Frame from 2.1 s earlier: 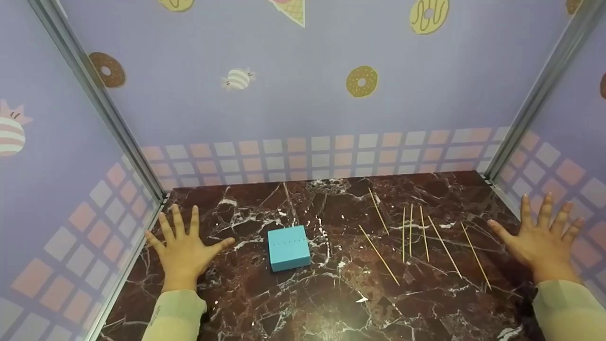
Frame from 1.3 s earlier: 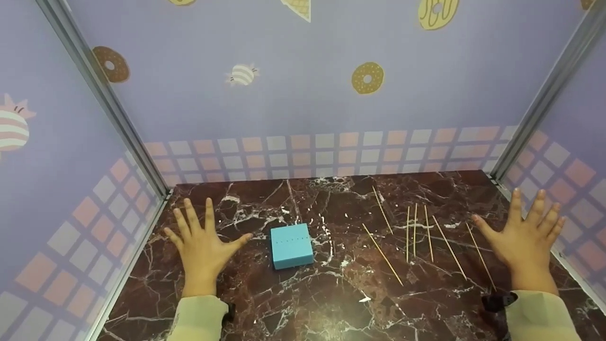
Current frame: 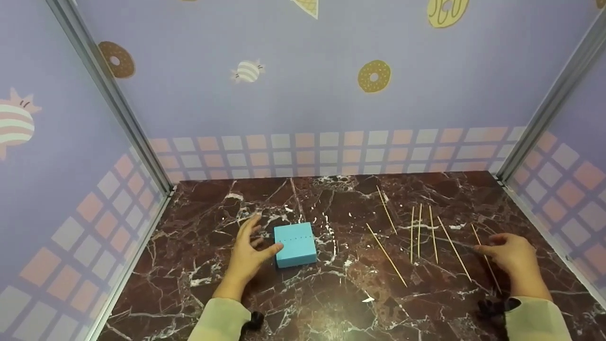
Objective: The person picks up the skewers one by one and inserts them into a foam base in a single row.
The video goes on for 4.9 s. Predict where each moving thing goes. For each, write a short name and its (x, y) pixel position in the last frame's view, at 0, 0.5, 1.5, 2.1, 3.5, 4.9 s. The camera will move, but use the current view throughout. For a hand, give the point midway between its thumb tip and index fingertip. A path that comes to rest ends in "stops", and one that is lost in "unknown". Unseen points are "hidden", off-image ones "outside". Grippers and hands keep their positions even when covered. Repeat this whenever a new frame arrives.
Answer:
wooden skewer: (487, 258) (487, 257) (485, 257) (473, 230) (383, 204) (305, 207)
left hand: (269, 225) (278, 235) (279, 236) (281, 237) (284, 237) (289, 239)
right hand: (479, 238) (479, 255) (482, 255) (469, 227) (378, 201) (301, 209)

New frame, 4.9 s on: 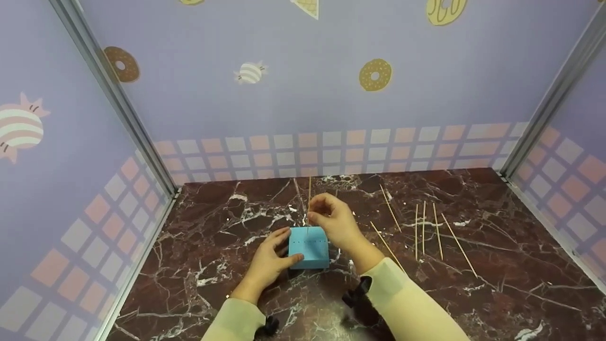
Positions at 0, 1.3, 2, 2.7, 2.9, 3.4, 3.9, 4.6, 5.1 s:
wooden skewer: (309, 206) (292, 215) stops
right hand: (305, 207) (289, 222) (288, 224) (289, 224) (296, 223) (329, 217) (368, 208) (422, 199) (449, 200)

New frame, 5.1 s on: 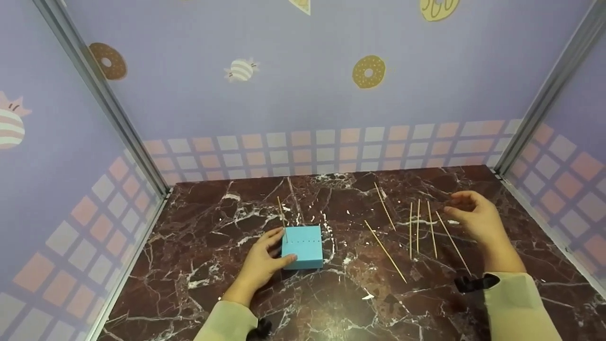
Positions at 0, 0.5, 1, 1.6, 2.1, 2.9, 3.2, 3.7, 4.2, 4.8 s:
wooden skewer: (454, 243) (454, 243) (454, 243) (454, 244) (455, 244) (454, 237) (458, 230) (456, 220) (450, 207) (445, 203)
right hand: (443, 198) (445, 217) (448, 228) (450, 237) (450, 238) (450, 230) (450, 223) (450, 212) (446, 203) (438, 200)

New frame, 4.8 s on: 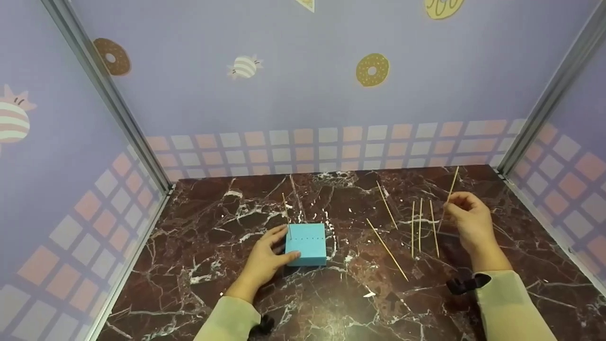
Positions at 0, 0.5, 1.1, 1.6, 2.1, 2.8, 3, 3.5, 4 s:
wooden skewer: (448, 201) (421, 198) (383, 196) (357, 195) (335, 194) (313, 191) (310, 194) (301, 203) (295, 208)
right hand: (440, 198) (414, 197) (378, 195) (352, 196) (331, 195) (309, 196) (306, 198) (297, 204) (293, 210)

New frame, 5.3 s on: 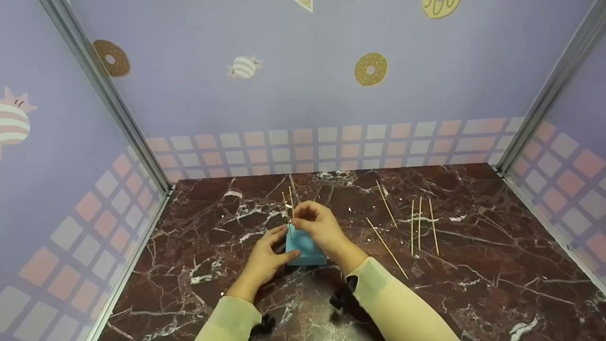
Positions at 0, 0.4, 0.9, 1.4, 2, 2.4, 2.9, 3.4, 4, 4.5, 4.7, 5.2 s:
right hand: (289, 215) (289, 215) (290, 216) (290, 218) (294, 218) (316, 217) (352, 214) (390, 205) (417, 204) (427, 213) (428, 217) (428, 223)

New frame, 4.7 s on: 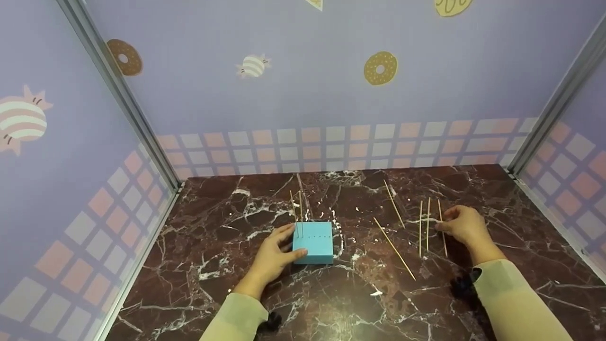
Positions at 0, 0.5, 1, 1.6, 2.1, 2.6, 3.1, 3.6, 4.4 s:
wooden skewer: (442, 227) (442, 227) (443, 228) (444, 224) (436, 208) (417, 195) (392, 192) (367, 191) (336, 192)
right hand: (437, 218) (437, 225) (439, 226) (439, 220) (430, 203) (412, 192) (389, 191) (364, 193) (331, 194)

